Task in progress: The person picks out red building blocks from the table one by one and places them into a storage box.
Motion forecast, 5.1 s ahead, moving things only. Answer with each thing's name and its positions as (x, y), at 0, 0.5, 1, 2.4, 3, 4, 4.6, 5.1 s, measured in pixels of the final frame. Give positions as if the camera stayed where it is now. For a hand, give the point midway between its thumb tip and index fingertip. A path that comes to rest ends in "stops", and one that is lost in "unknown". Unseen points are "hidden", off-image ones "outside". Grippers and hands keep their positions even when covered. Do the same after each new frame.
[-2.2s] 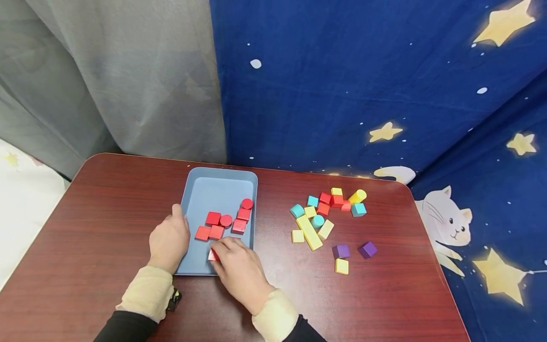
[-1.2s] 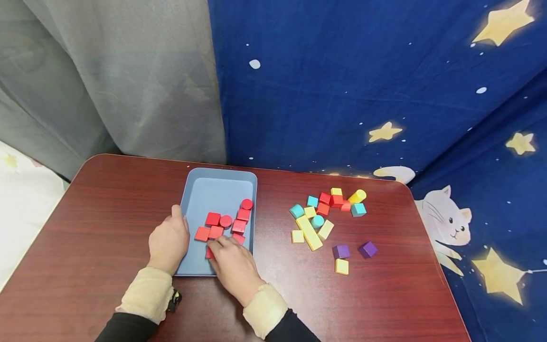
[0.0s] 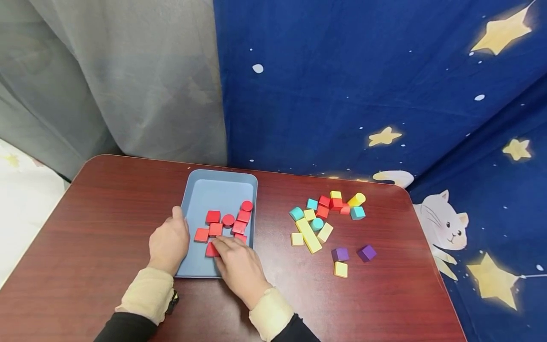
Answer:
red cube block: (322, 212) (322, 212) hidden (321, 211) (321, 210) (302, 210) (270, 227) (250, 242)
right hand: (208, 249) (241, 230) (295, 212) (315, 212) (315, 211) (295, 211) (262, 228) (242, 242)

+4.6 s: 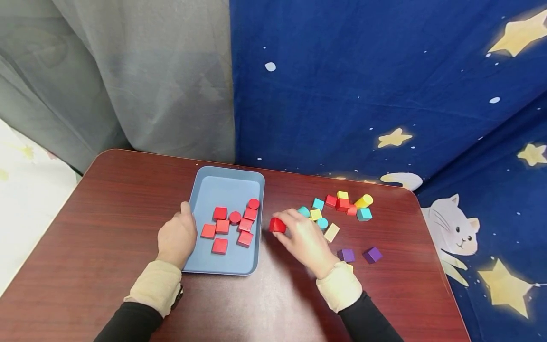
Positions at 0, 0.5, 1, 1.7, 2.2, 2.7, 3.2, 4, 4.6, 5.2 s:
red cube block: (278, 225) (257, 240) (240, 246) (232, 252) (228, 251) (227, 248) (227, 245) (230, 245) stops
right hand: (269, 226) (249, 239) (234, 251) (226, 256) (224, 255) (223, 253) (226, 251) (229, 253) (241, 249) (282, 252)

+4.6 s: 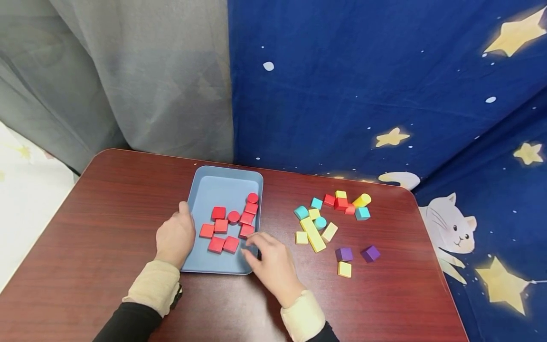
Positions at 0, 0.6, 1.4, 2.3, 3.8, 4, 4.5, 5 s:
red cube block: (341, 203) (341, 203) (341, 203) (341, 203) (338, 204) (338, 205) (337, 212) (337, 215)
right hand: (239, 248) (281, 251) (320, 236) (331, 219) (334, 206) (333, 208) (331, 215) (330, 215)

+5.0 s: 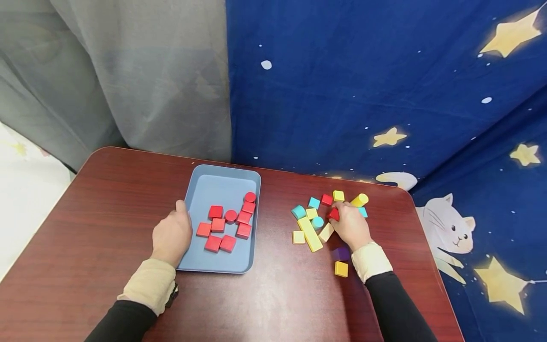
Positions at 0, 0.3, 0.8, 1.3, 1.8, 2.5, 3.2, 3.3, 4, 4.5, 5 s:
red cube block: (334, 215) (332, 211) (311, 212) (285, 216) (259, 220) (234, 226) stops
right hand: (327, 214) (325, 211) (303, 213) (277, 218) (251, 221) (225, 227) (224, 228) (223, 230) (225, 228) (240, 223) (281, 218)

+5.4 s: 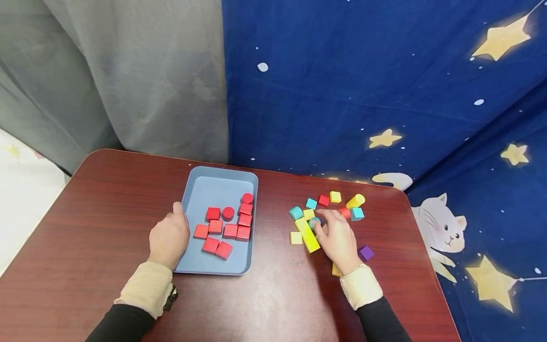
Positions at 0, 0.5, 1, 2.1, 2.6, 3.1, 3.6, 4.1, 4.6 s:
red cylinder block: (344, 213) (342, 213) (340, 214) (339, 218) (313, 222) (279, 234) (240, 255) (232, 259) (231, 260)
right hand: (310, 217) (334, 217) (335, 214) (332, 218) (305, 221) (269, 235) (231, 254) (224, 258) (224, 259)

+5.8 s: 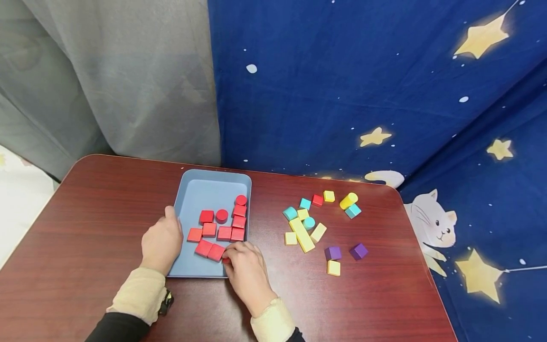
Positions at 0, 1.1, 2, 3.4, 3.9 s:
right hand: (219, 260) (219, 262) (249, 241) (313, 206) (309, 204)

